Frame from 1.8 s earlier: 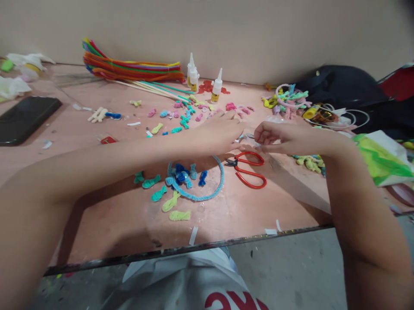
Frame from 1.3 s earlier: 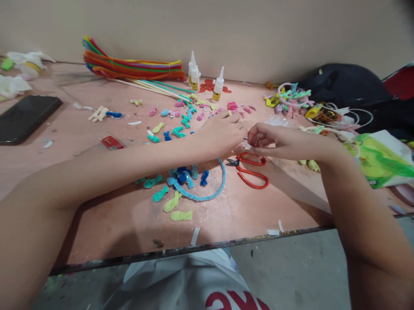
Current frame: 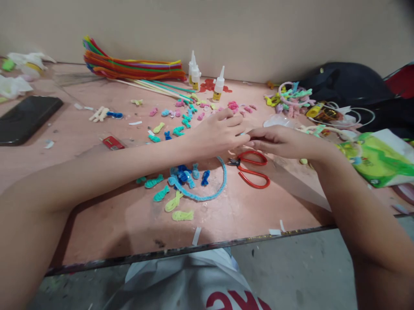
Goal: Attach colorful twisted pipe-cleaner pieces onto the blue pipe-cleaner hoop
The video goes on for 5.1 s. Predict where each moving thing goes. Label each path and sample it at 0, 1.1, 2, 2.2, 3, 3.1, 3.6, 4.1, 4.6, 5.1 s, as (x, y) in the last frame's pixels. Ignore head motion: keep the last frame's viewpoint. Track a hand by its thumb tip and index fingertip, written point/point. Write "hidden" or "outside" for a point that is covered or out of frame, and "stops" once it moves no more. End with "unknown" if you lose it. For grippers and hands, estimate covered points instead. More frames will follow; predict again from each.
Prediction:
yellow twisted pipe-cleaner piece: (183, 215) (183, 215) (183, 215) (183, 215) (183, 208) (184, 208) (185, 217) (183, 213) (185, 216) (191, 219)
yellow twisted pipe-cleaner piece: (173, 202) (173, 202) (173, 202) (173, 202) (174, 204) (173, 210) (172, 213) (171, 227) stops
small white tape strip: hidden (185, 132) (193, 152) (194, 169) (181, 190) (186, 177) (180, 181) (179, 181) (176, 188) (181, 208)
left hand: (244, 136)/(240, 139) (149, 113)/(202, 130) (151, 146)/(205, 150) unknown
right hand: (246, 145)/(242, 150) (262, 140)/(253, 137) (183, 150)/(187, 157) (183, 160)/(197, 169) (188, 210)/(181, 193) (190, 209)/(187, 184) (194, 212)/(178, 192) (194, 210)/(178, 189) (195, 210)/(177, 191) (189, 208)/(191, 221)

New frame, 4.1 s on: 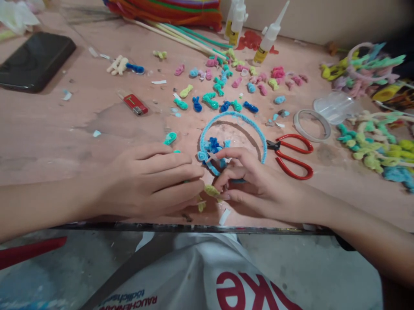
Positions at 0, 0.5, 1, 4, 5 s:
yellow twisted pipe-cleaner piece: (213, 192) (216, 195) (219, 199) stops
small white tape strip: (212, 157) (207, 165) (209, 186) (224, 177) (227, 173)
left hand: (193, 199)/(201, 185) (196, 221)/(200, 194) (198, 231)/(201, 194) unknown
right hand: (226, 191)/(211, 165) (226, 191)/(210, 168) (220, 188)/(219, 201) (232, 197)/(234, 210) (232, 202)/(234, 205)

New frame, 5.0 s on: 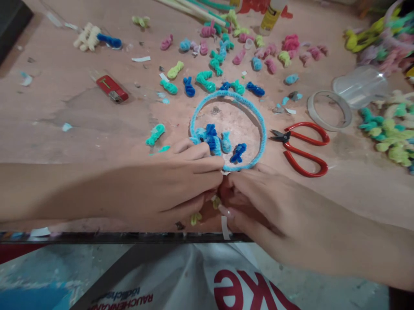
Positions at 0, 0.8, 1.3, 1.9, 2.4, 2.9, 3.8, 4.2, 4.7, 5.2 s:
yellow twisted pipe-cleaner piece: (216, 202) (216, 202) (223, 174) (227, 172) (214, 161) (223, 164) (221, 162) (220, 171) (218, 177) (218, 174)
yellow twisted pipe-cleaner piece: (195, 218) (195, 218) (209, 182) hidden hidden (206, 182) hidden hidden hidden hidden
small white tape strip: (224, 172) (221, 182) (217, 191) (217, 188) (217, 185) (217, 165) (217, 163) hidden hidden hidden
left hand: (211, 192)/(206, 197) (202, 197)/(196, 206) (206, 167)/(202, 180) unknown
right hand: (230, 206)/(232, 209) (224, 207)/(226, 199) (230, 175)/(234, 199) (224, 182)/(230, 201) (230, 171)/(228, 197) (227, 166)/(216, 192) (227, 171)/(225, 193) (223, 182)/(231, 199) (225, 186)/(231, 205) (219, 183)/(228, 198)

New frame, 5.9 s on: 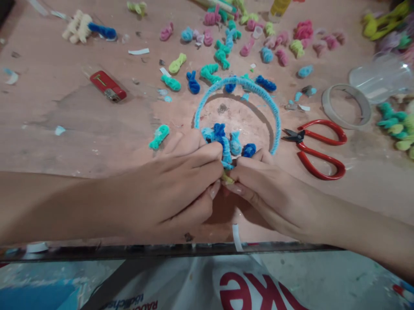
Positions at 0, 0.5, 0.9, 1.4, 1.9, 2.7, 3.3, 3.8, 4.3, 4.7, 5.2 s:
left hand: (210, 188)/(215, 198) (212, 185)/(212, 201) (211, 186)/(210, 199) (215, 192)/(208, 202) (218, 197)/(200, 206) (219, 190)/(200, 205) (218, 185)/(205, 207) (219, 184)/(207, 211) (217, 189)/(204, 209) (222, 186)/(202, 204) (219, 189)/(203, 204)
right hand: (229, 185)/(247, 205) (227, 184)/(249, 203) (232, 183)/(251, 202) (231, 187)/(242, 203) (235, 194)/(233, 207) (228, 192)/(244, 208) (223, 192)/(250, 206) (224, 187)/(250, 206) (229, 186)/(253, 207) (228, 186)/(246, 207) (229, 187)/(248, 207)

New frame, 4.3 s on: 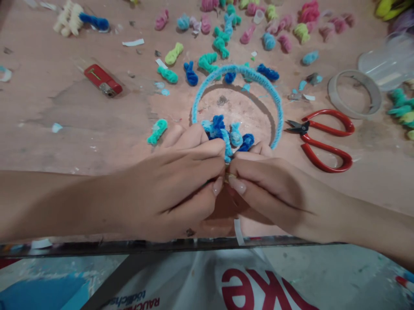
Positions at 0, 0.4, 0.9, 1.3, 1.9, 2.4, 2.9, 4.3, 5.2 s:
yellow twisted pipe-cleaner piece: (229, 176) (227, 177) (227, 178) (229, 177) (230, 178) (229, 180) (226, 181) (228, 169) (228, 166)
left hand: (217, 184)/(204, 204) (222, 181)/(202, 199) (220, 183)/(204, 199) (218, 182)/(202, 201) (219, 181)/(214, 202) (217, 183)/(206, 200) (220, 183)/(204, 199) (214, 183)/(209, 199) (212, 182)/(211, 195)
right hand: (230, 181)/(255, 201) (229, 180)/(248, 202) (230, 182)/(250, 201) (228, 183)/(243, 202) (230, 185)/(252, 202) (233, 182)/(251, 201) (230, 185)/(253, 201) (233, 179)/(252, 197) (230, 181)/(248, 197)

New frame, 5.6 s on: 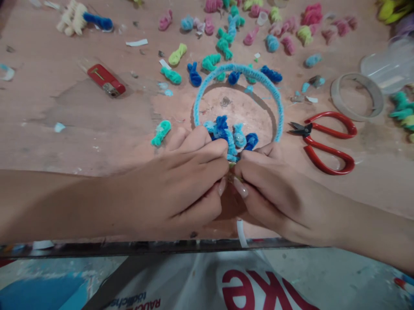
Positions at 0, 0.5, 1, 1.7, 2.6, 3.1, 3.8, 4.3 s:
yellow twisted pipe-cleaner piece: (232, 175) (232, 177) (231, 178) (243, 179) (236, 156) (234, 157) stops
left hand: (219, 183)/(213, 196) (219, 183)/(213, 197) (222, 182)/(207, 199) (226, 186)/(210, 208) (225, 165)/(212, 187) (226, 168)/(213, 187) (223, 160)/(215, 180) (222, 160)/(213, 181)
right hand: (237, 183)/(254, 199) (238, 183)/(254, 200) (236, 184)/(254, 200) (249, 189)/(262, 207) (239, 167)/(249, 181) (234, 164)/(249, 180) (229, 165)/(248, 175) (232, 164)/(252, 177)

